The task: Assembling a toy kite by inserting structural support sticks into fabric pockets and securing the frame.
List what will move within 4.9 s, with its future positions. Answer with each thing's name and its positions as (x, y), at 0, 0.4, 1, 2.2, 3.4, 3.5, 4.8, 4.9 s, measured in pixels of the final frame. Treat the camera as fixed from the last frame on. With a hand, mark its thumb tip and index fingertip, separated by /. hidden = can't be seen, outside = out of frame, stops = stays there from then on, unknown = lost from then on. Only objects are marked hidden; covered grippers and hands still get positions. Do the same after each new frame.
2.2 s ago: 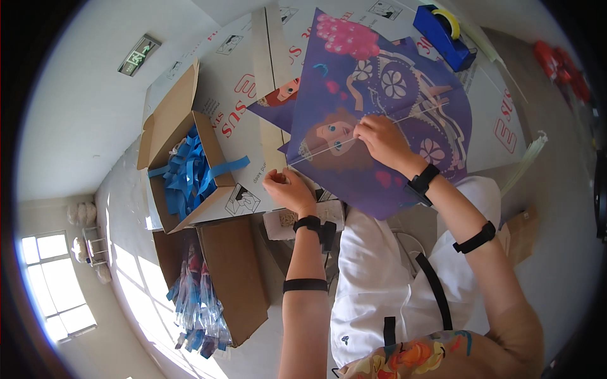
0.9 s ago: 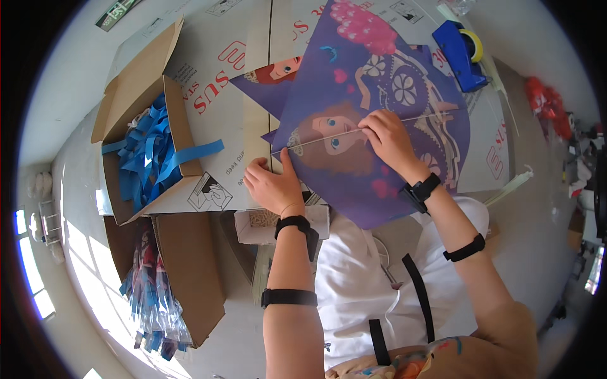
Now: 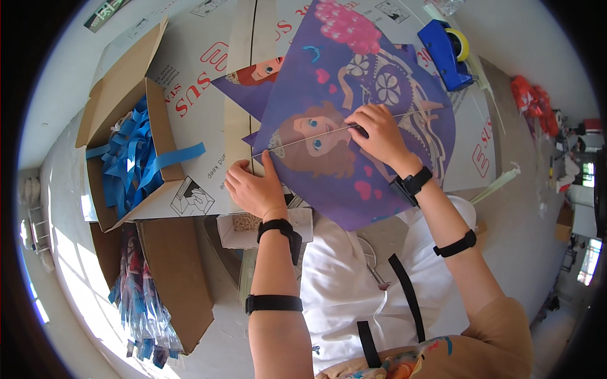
thin white support stick: (356, 126) (357, 125) (374, 121) (363, 117) (369, 118) (369, 118) (362, 120) (362, 120)
right hand: (354, 126)/(355, 125) (356, 125)/(357, 125) (385, 147)/(385, 133) (378, 135)/(380, 120) (386, 132)/(387, 118) (386, 132)/(387, 117) (379, 134)/(379, 118) (378, 134)/(379, 118)

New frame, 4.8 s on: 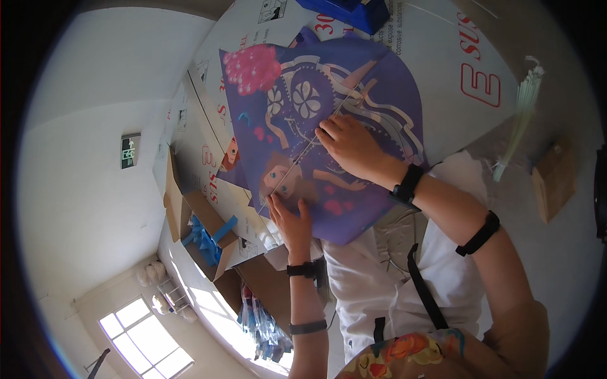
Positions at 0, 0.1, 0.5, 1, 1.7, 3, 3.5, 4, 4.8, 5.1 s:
long clear tape strip: hidden hidden hidden hidden hidden hidden hidden (370, 9) (265, 200) (292, 239)
left hand: (301, 201)/(273, 193) (301, 201)/(273, 193) (300, 202)/(273, 193) (301, 202)/(274, 193) (297, 202)/(269, 194) (469, 320)/(484, 284) (450, 72)/(439, 54) (353, 2)/(366, 9) (192, 208)/(190, 204) (219, 282)/(213, 272)
right hand: (331, 144)/(321, 130) (331, 145)/(322, 130) (330, 142)/(328, 132) (332, 142)/(326, 128) (329, 145)/(315, 123) (426, 16)/(434, 30) (559, 162)/(555, 169) (542, 169)/(542, 176) (527, 212)/(531, 210) (408, 174)/(409, 169)

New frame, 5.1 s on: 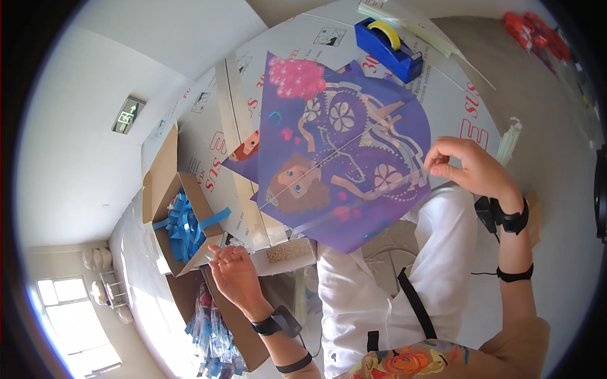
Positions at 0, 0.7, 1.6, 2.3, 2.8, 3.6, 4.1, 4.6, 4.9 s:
long clear tape strip: (332, 212) (323, 158) (328, 157) (329, 159) (331, 157) (331, 159) stops
left hand: (210, 261)/(208, 247) (248, 213)/(249, 215) (259, 208)/(261, 211) (265, 207)/(265, 210) (264, 206)/(265, 209) (269, 203)/(269, 207) stops
right hand: (436, 169)/(437, 167) (397, 116)/(402, 116) (394, 113)/(397, 106) (396, 111)/(401, 103) (394, 111)/(399, 103) (397, 112)/(405, 100) (398, 104)/(408, 96) (289, 171)/(286, 174) (359, 125)/(354, 128)

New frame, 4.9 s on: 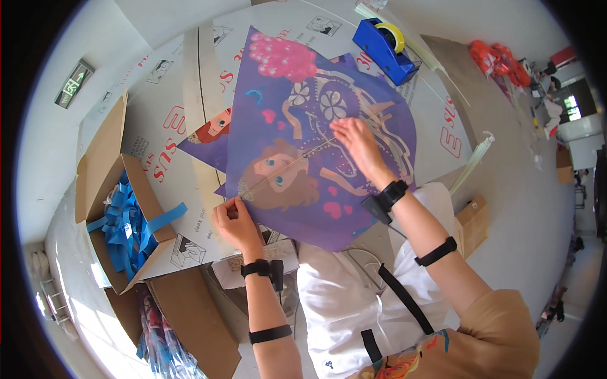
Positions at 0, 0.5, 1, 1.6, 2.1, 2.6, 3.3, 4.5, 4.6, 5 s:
short clear tape piece: hidden hidden hidden (405, 60) (415, 66) (386, 108) (280, 242) (231, 203) stops
left hand: (238, 198)/(238, 203) (238, 198)/(236, 202) (232, 196)/(213, 197) (215, 208)/(208, 205) (216, 206)/(211, 205) (219, 208)/(212, 205) (284, 249)/(281, 250) (219, 208)/(223, 210) (221, 208)/(224, 211) (226, 208)/(226, 212)
right hand: (353, 118)/(340, 120) (396, 98)/(387, 98) (370, 143)/(371, 132) (406, 55)/(406, 62) (415, 64)/(420, 70) (395, 107)/(396, 111) (296, 250)/(289, 240) (233, 195)/(238, 193) stops

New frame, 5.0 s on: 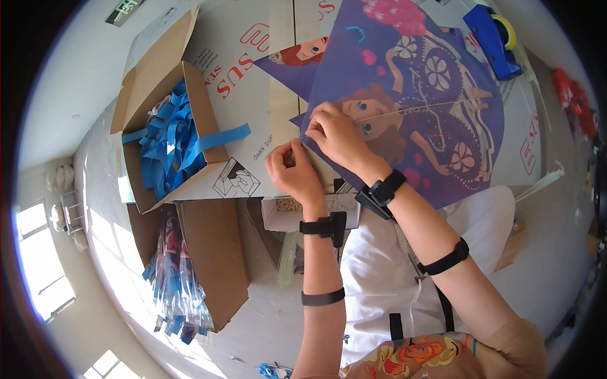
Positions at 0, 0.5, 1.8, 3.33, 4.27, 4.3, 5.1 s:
purple princess kite sheet: (407, 107) (405, 107) (446, 162) (378, 124) (383, 138) stops
thin white support stick: (410, 109) (408, 109) (460, 143) hidden hidden hidden hidden
short clear tape piece: (303, 137) (302, 136) (383, 204) (432, 233) (414, 253) (414, 253) (422, 261)
left hand: (296, 141)/(294, 146) (296, 139)/(295, 144) (369, 211)/(306, 231) (415, 259)/(435, 240) (402, 248)/(410, 242) (402, 245)/(410, 242) (408, 250)/(414, 249)
right hand: (310, 130)/(316, 125) (311, 130)/(316, 126) (457, 225)/(490, 181) (435, 239)/(441, 228) (422, 266)/(429, 258) (422, 269)/(428, 261) (434, 263)/(441, 262)

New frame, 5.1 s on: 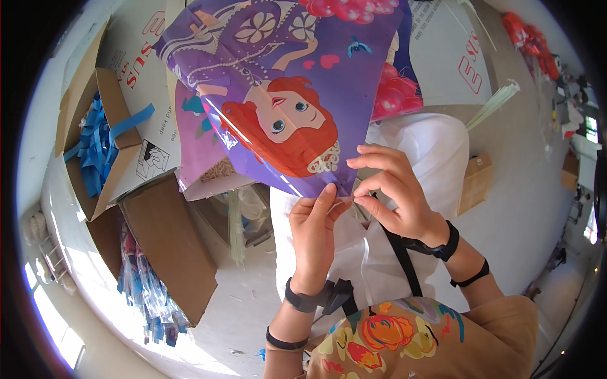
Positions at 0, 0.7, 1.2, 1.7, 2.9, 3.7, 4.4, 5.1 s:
purple princess kite sheet: (285, 78) (285, 78) (285, 75) (290, 60) (291, 52) (276, 73) stops
short clear tape piece: (344, 197) (342, 188) (341, 182) hidden hidden hidden hidden hidden
short clear tape piece: hidden hidden hidden hidden (439, 20) (339, 169) stops
left hand: (325, 188)/(333, 185) (327, 187)/(337, 185) (329, 184)/(337, 183) (329, 172)/(331, 174) (329, 170)/(334, 172) (324, 166)/(333, 168) (323, 168)/(332, 168) (337, 163)/(336, 164)
right hand: (359, 198)/(365, 194) (355, 185)/(359, 181) (353, 177)/(358, 141) (458, 4)/(465, 1) (438, 18)/(437, 24) (347, 171)/(360, 150) (351, 168)/(362, 159) (354, 166)/(362, 159)

